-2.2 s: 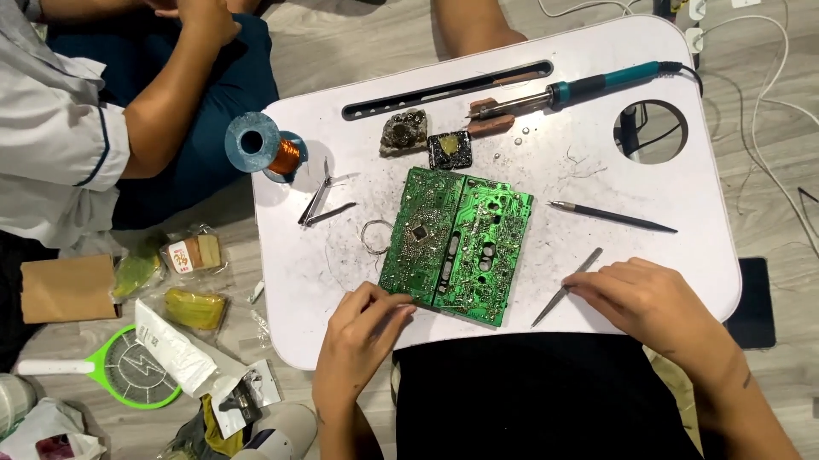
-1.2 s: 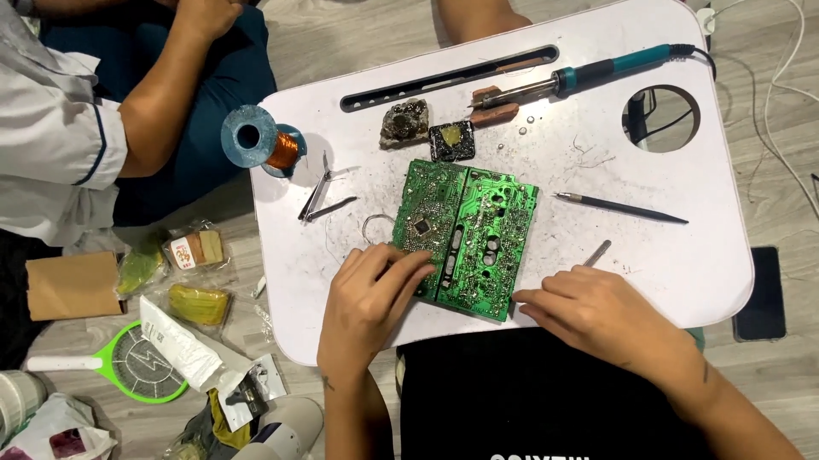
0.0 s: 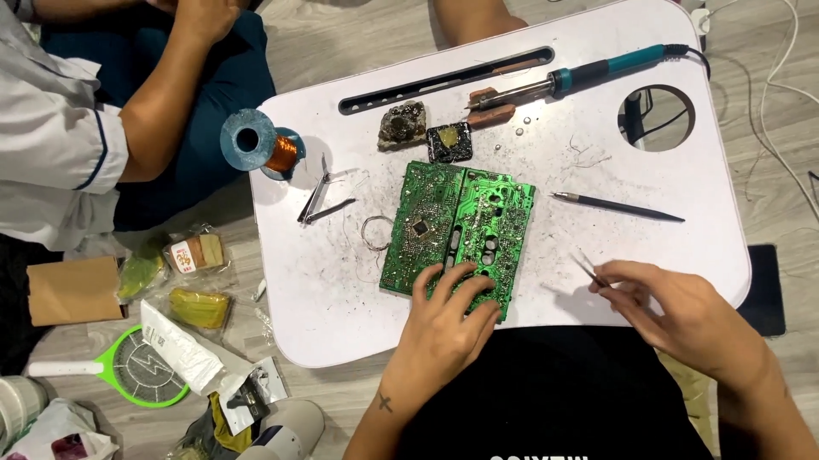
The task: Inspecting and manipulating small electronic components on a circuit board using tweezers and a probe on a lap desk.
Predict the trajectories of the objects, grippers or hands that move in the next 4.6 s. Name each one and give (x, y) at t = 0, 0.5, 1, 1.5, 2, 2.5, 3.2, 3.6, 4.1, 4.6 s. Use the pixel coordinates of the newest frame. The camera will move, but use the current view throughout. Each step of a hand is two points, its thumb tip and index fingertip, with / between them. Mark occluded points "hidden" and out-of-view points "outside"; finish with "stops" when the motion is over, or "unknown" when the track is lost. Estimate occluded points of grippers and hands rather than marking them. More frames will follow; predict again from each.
metal tweezers: (605, 284) (616, 314) (594, 311) (570, 315) (572, 315) (572, 309) (564, 306) (565, 299) (559, 302) (545, 316)
left hand: (497, 312)/(493, 307) (488, 307)/(497, 293) (494, 299)/(496, 286) (494, 300)/(497, 291) (500, 300)/(500, 292) (488, 301)/(491, 294) (493, 315)/(489, 298) (500, 319)/(494, 301) (499, 325)/(487, 306) (482, 325)/(468, 310)
right hand: (616, 306)/(606, 266) (607, 327)/(579, 297) (557, 317)/(541, 306) (543, 322)/(529, 314) (542, 322)/(529, 314) (543, 318)/(532, 314) (542, 318)/(531, 314) (544, 311)/(532, 304) (543, 317)/(531, 311) (539, 340)/(541, 332)

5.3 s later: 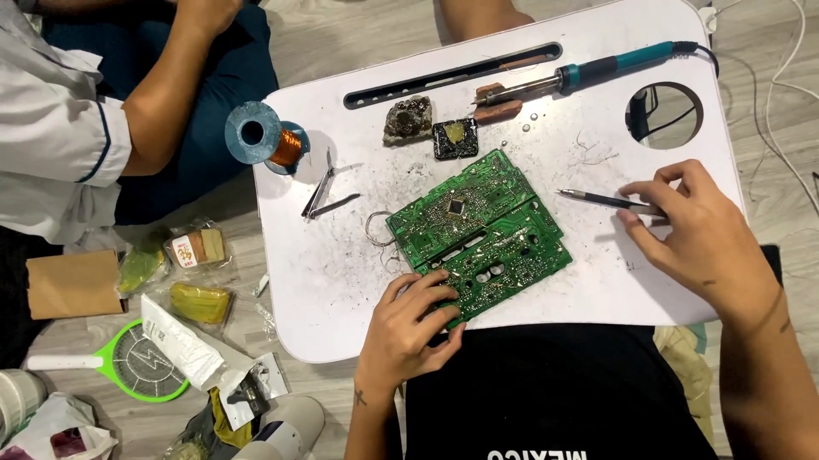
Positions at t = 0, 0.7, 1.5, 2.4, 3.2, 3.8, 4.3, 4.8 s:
green circuit board: (479, 239) (505, 232) (509, 230) stops
metal tweezers: (663, 222) (738, 255) (606, 289) (557, 303) (557, 303) (558, 302) (555, 301) (548, 302)
black pen-shaped probe: (622, 203) (649, 198) stops
left hand: (465, 324)/(457, 317) (486, 318)/(480, 311) (486, 312)/(483, 306) (483, 315)/(480, 310) (481, 310)/(484, 296) (480, 314)/(476, 310) (474, 320)/(475, 311) (477, 318)/(483, 302)
right hand: (627, 220)/(628, 192) (735, 261)/(700, 254) (602, 308)/(594, 277) (549, 314)/(523, 297) stops

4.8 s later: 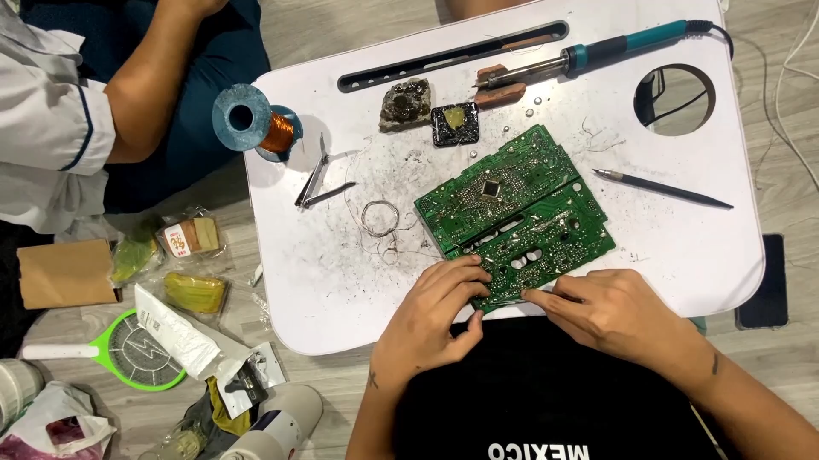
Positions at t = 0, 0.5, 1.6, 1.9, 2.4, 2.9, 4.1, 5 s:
right hand: (551, 306)/(531, 288) (551, 309)/(531, 289) (554, 316)/(531, 293) (555, 316)/(532, 291) (554, 319)/(534, 290) (559, 317)/(548, 302) (541, 314)/(554, 310) (532, 296)/(550, 288)

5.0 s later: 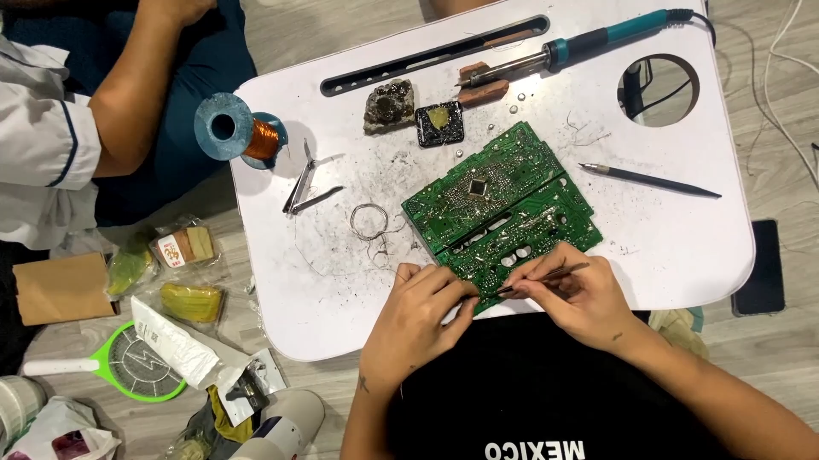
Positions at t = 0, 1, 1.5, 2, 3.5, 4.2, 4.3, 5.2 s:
metal tweezers: (544, 279) (548, 277) (544, 277) (549, 275) (546, 283) (550, 279) (555, 277) (520, 305)
left hand: (475, 301)/(472, 294) (466, 306)/(474, 290) (470, 304)/(474, 300) (468, 300)/(476, 296) (491, 290)/(488, 294) (475, 295)/(473, 269) (480, 304)/(482, 275) (489, 311)/(483, 290)
right hand: (521, 293)/(539, 284) (526, 289)/(546, 283) (524, 290)/(542, 282) (532, 287)/(548, 277) (522, 283)/(535, 286) (533, 289)/(548, 282) (536, 287)/(549, 279) (521, 315)/(503, 300)

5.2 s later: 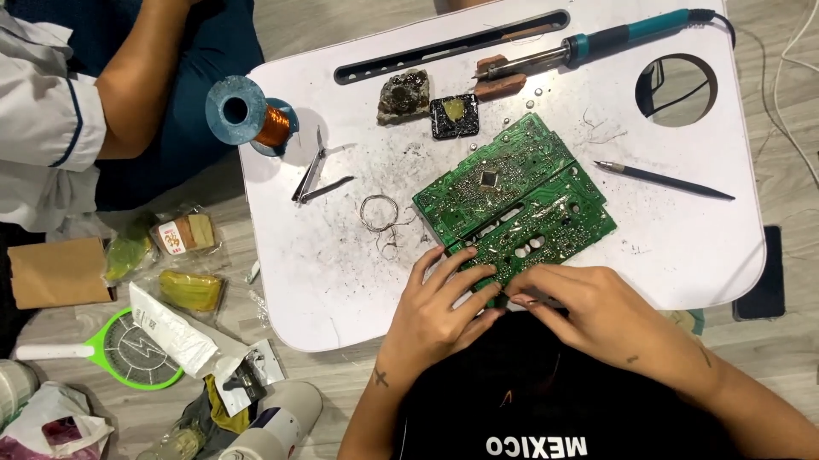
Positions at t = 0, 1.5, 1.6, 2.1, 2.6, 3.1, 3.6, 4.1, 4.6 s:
green circuit board: (514, 208) (514, 213) (513, 216) (518, 215) (509, 235) (492, 234) (479, 218) stops
metal tweezers: (534, 302) (551, 311) (550, 311) (550, 304) (553, 281) (647, 279) (650, 292) (591, 288) (581, 273)
left hand: (501, 306)/(495, 285) (506, 306)/(496, 290) (507, 308)/(495, 290) (507, 309)/(506, 288) (507, 319)/(510, 296) (493, 310)/(485, 276) (504, 296)/(494, 265) (519, 295)/(516, 274) (515, 292)/(510, 271)
right hand: (534, 311)/(517, 295) (544, 308)/(540, 309) (543, 308)/(536, 310) (537, 304)/(532, 304) (548, 315)/(526, 267) (646, 293)/(619, 292) (630, 302)/(619, 302) (555, 289)/(554, 291) (555, 292)/(553, 284)

